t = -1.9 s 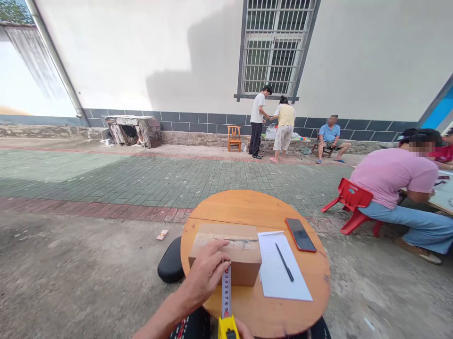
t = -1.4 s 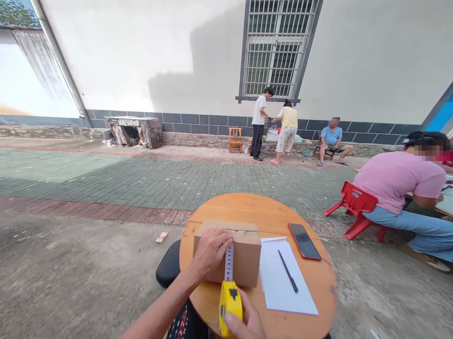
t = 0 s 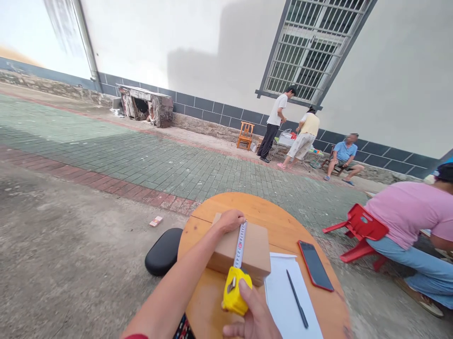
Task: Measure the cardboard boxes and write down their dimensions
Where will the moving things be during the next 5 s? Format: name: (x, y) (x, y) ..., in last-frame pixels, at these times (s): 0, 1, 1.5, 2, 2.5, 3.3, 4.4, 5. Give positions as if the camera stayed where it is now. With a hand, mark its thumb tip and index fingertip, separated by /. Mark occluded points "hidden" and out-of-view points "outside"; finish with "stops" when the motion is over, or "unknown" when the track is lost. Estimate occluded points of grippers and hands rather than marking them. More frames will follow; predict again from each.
brown cardboard box: (239, 250) (240, 252) (235, 248) (232, 247) (231, 249) (230, 247) (227, 245) (227, 245)
yellow tape measure: (236, 291) (282, 264) (272, 288) (267, 256) (242, 232) stops
black pen: (297, 299) (297, 299) (297, 299) hidden hidden (299, 288) outside outside
left hand: (248, 220)/(245, 218) (220, 232)/(221, 236) (207, 261)/(205, 242) (209, 269)/(199, 248) (207, 267)/(204, 249) (207, 263)/(201, 250) outside/(273, 312) (275, 335)/(276, 315)
right hand: (241, 278)/(231, 281) (287, 265)/(276, 253) (278, 299)/(267, 270) (262, 270)/(264, 239) (253, 247)/(255, 227) (312, 309)/(302, 303) outside (319, 321)/(307, 312)

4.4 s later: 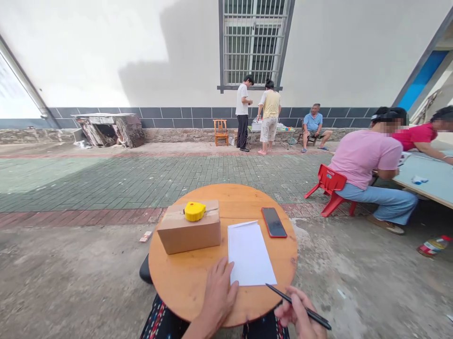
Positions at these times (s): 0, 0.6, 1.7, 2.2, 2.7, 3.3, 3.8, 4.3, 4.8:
black pen: (299, 306) (265, 265) (264, 243) (259, 247) stops
left hand: (232, 283)/(233, 265) (234, 280)/(236, 266) (232, 273)/(236, 264) (236, 267)/(241, 269) stops
right hand: (292, 292)/(284, 291) (252, 254)/(249, 254) (249, 240)/(249, 248) (246, 243)/(244, 245) stops

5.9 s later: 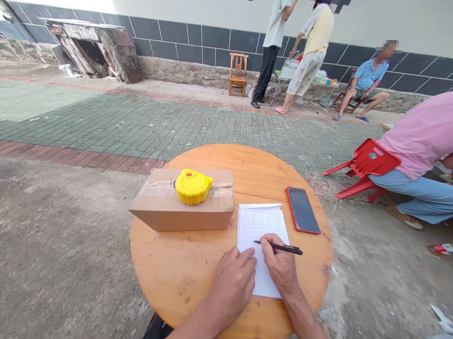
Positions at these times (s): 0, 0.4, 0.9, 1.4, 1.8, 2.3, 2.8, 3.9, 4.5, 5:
black pen: (279, 247) (280, 247) (281, 246) (279, 245) (280, 245) (284, 246) (283, 245) (285, 245) (284, 246) (290, 246)
right hand: (264, 238)/(260, 246) (264, 239)/(262, 246) (266, 237)/(263, 245) (266, 238)/(262, 245) (266, 238)/(263, 247) (268, 237)/(265, 245) (268, 237)/(265, 245) (269, 236)/(266, 245) (268, 237)/(266, 246) (274, 235)/(271, 234)

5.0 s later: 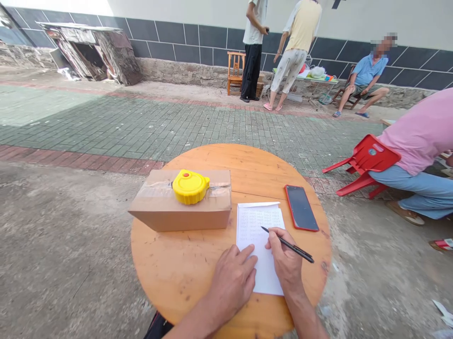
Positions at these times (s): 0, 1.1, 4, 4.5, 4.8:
brown cardboard box: (184, 202) (184, 202) (193, 203) (188, 220) (186, 236)
yellow tape measure: (190, 186) (190, 186) (250, 207) (244, 231) (270, 253)
black pen: (287, 244) (258, 269) stops
white paper notepad: (262, 247) (265, 259) stops
left hand: (249, 269)/(257, 265) (245, 267)/(250, 264) (140, 205)/(144, 191) (127, 219)/(145, 202) (106, 248)/(120, 219)
right hand: (272, 233)/(269, 233) (287, 272)/(286, 256) (251, 203)/(249, 197) (247, 228)/(240, 219) (280, 261)/(264, 241)

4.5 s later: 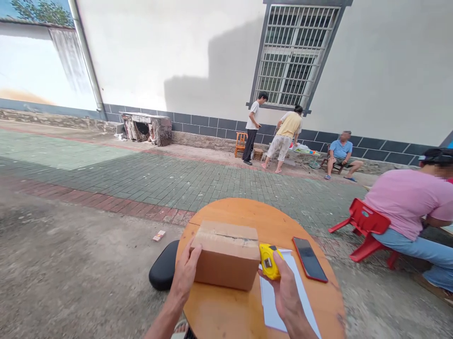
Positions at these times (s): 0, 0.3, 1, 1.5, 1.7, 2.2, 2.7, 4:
brown cardboard box: (225, 255) (226, 267) stops
yellow tape measure: (270, 262) (289, 276) (294, 311) (300, 245) (297, 240) (296, 246) (293, 250) (234, 329)
left hand: (200, 243)/(201, 236) (194, 258)/(190, 245) (199, 273)/(189, 290) (195, 225)/(188, 233) (202, 226)/(194, 235) (204, 232)/(196, 237) (205, 234)/(197, 239) (245, 233)/(238, 237)
right hand: (274, 251)/(267, 251) (296, 269)/(285, 264) (301, 336)/(278, 292) (297, 246)/(292, 241) (291, 237)/(288, 237) (292, 241)/(289, 243) (290, 244)/(286, 246) unknown

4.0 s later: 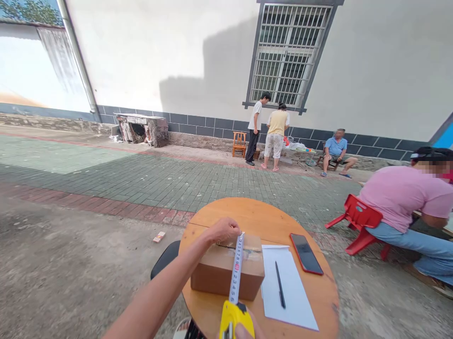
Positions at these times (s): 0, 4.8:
brown cardboard box: (228, 266) (224, 255)
yellow tape measure: (236, 322) (212, 324)
left hand: (244, 231)/(238, 235) (229, 224)/(227, 223)

